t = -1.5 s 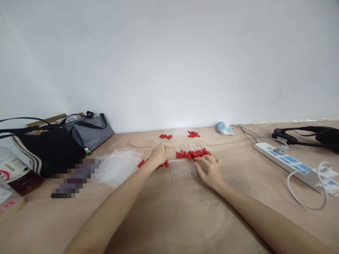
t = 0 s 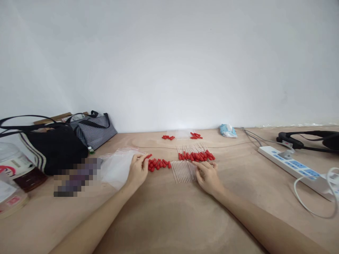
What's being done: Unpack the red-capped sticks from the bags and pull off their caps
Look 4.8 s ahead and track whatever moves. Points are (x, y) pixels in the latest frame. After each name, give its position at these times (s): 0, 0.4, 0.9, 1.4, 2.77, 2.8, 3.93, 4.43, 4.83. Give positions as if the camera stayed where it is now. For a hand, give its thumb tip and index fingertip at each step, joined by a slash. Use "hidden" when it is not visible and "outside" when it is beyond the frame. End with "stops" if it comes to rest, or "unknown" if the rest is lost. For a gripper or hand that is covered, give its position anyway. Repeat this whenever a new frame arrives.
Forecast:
red cap: (180, 157) (180, 157) (183, 153) (175, 160) (176, 186) (176, 186) (145, 157) hidden hidden
clear glass stick: (178, 150) (178, 150) (178, 151) (177, 152) (183, 185) (183, 185) (199, 170) (201, 175) hidden
red cap: hidden hidden hidden hidden (181, 157) (181, 157) (181, 157) (183, 157) (179, 164)
clear glass stick: hidden hidden hidden hidden (180, 150) (180, 150) (180, 150) (181, 157) (182, 163)
left hand: (148, 160)/(150, 156) (153, 155)/(152, 156) (189, 155)/(184, 156) (173, 163)/(172, 165) (173, 184)/(172, 189) (173, 184)/(172, 190) (150, 156)/(148, 157) (182, 154)/(179, 156) unknown
right hand: (199, 169)/(192, 165) (190, 169)/(190, 169) (199, 161)/(200, 170) (206, 169)/(207, 167) (187, 187)/(186, 189) (187, 187)/(186, 189) (200, 172)/(199, 171) (210, 170)/(208, 169) (202, 167)/(200, 167)

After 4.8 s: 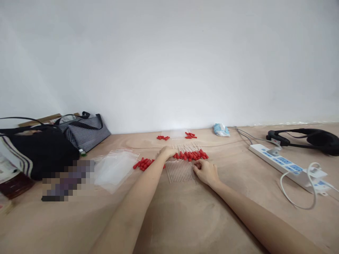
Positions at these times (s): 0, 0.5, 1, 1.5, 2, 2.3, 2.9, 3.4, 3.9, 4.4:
red cap: (173, 165) (164, 178) (166, 190) (166, 189) (152, 172) (158, 163) hidden hidden hidden hidden
clear glass stick: (175, 164) (177, 173) (174, 188) (175, 188) (197, 169) (196, 171) hidden hidden hidden hidden
red cap: hidden (175, 157) (175, 157) (175, 157) (175, 157) (175, 157) (169, 168) (162, 179) (169, 188) (155, 184)
clear glass stick: hidden (175, 150) (175, 150) (175, 150) (175, 150) (175, 150) (176, 149) (177, 175) (175, 188) (195, 172)
right hand: (195, 167)/(194, 166) (185, 175)/(184, 164) (180, 188)/(178, 189) (181, 190)/(181, 192) (202, 167)/(197, 164) (199, 167)/(196, 165) (197, 166)/(197, 170) (185, 181)/(184, 166) (179, 187)/(174, 185) (198, 172)/(193, 170)

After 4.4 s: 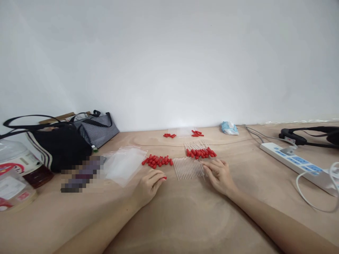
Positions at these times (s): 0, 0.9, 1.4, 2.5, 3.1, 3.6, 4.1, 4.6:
red cap: (188, 153) (188, 153) (187, 153) (175, 185) (156, 165) (152, 153) hidden hidden
clear glass stick: (186, 147) (186, 147) hidden (182, 184) (208, 161) (205, 169) hidden hidden
left hand: (163, 177)/(166, 178) (171, 151)/(169, 152) (187, 148)/(184, 151) (174, 185)/(175, 188) (154, 167)/(159, 163) (157, 154)/(154, 152) (175, 149)/(174, 151) (184, 149)/(180, 149)
right hand: (206, 169)/(201, 167) (205, 166)/(203, 163) (209, 162)/(206, 163) (187, 185)/(179, 183) (211, 163)/(208, 161) (209, 165)/(205, 163) (206, 166)/(204, 165) (212, 160)/(209, 160)

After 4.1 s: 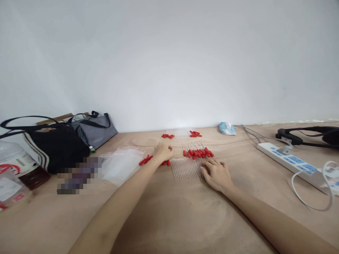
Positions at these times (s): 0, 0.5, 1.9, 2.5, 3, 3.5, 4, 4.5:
red cap: (185, 154) hidden (160, 175) (143, 163) hidden hidden hidden hidden
clear glass stick: (184, 147) hidden (203, 169) (207, 163) (206, 168) hidden hidden hidden
red cap: hidden hidden hidden (189, 154) (189, 154) (186, 151) (172, 182) (175, 185)
clear glass stick: hidden hidden hidden (186, 148) (186, 148) (185, 145) (184, 181) (181, 185)
left hand: (173, 150)/(172, 152) (181, 149)/(178, 150) (161, 177)/(164, 180) (146, 164)/(143, 161) (171, 160)/(169, 163) (188, 152)/(185, 154) (169, 182)/(169, 181) (176, 185)/(176, 185)
right hand: (203, 167)/(201, 165) (209, 160)/(206, 160) (200, 174)/(194, 173) (214, 166)/(210, 164) (209, 164)/(206, 164) (210, 163)/(207, 161) (187, 183)/(184, 172) (183, 186)/(179, 184)

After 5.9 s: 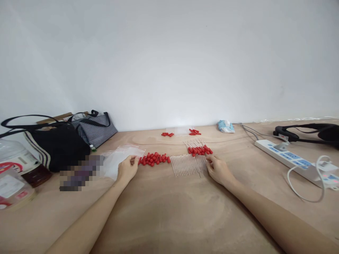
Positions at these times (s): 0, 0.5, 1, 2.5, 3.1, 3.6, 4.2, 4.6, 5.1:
red cap: (190, 150) (190, 150) hidden (175, 185) (142, 161) (139, 159) stops
clear glass stick: (187, 145) (187, 145) hidden (182, 185) (199, 161) hidden hidden hidden hidden
red cap: hidden hidden hidden hidden (190, 150) (190, 150) (191, 150) (197, 151) (187, 174)
clear glass stick: hidden hidden hidden hidden (187, 144) (187, 144) (186, 144) (191, 146) (178, 174)
left hand: (138, 158)/(138, 159) (180, 157)/(178, 156) (195, 149)/(195, 150) (174, 186)/(172, 191) (142, 162)/(144, 157) (141, 157)/(138, 158) (136, 156)/(136, 155) (153, 165)/(155, 159) (176, 177)/(178, 174)
right hand: (209, 163)/(204, 161) (211, 160)/(207, 159) (211, 159)/(208, 157) (185, 186)/(186, 186) (199, 163)/(197, 161) (189, 164)/(191, 163) (190, 150)/(192, 151) (194, 152)/(193, 152) (186, 176)/(184, 174)

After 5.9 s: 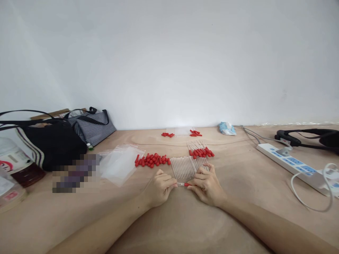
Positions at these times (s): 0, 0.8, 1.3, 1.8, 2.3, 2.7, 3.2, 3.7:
red cap: (187, 185) (213, 163) (210, 165) stops
clear glass stick: (180, 184) (176, 165) hidden hidden hidden hidden hidden hidden
red cap: hidden hidden (208, 150) (209, 152) (185, 182) (185, 187) (213, 159) (219, 163)
clear glass stick: hidden hidden hidden hidden (176, 182) (177, 186) (164, 164) (174, 169)
left hand: (176, 183)/(175, 188) (177, 166)/(179, 166) (181, 176)/(178, 166) (171, 176)/(173, 165) (175, 183)/(176, 182) (172, 184)/(171, 188) (162, 170)/(167, 165) (179, 174)/(179, 169)
right hand: (188, 186)/(188, 188) (209, 163)/(209, 164) (208, 150)/(210, 150) (209, 150)/(208, 152) (185, 185)/(183, 181) (189, 186)/(188, 187) (211, 161)/(210, 158) (212, 162)/(211, 166)

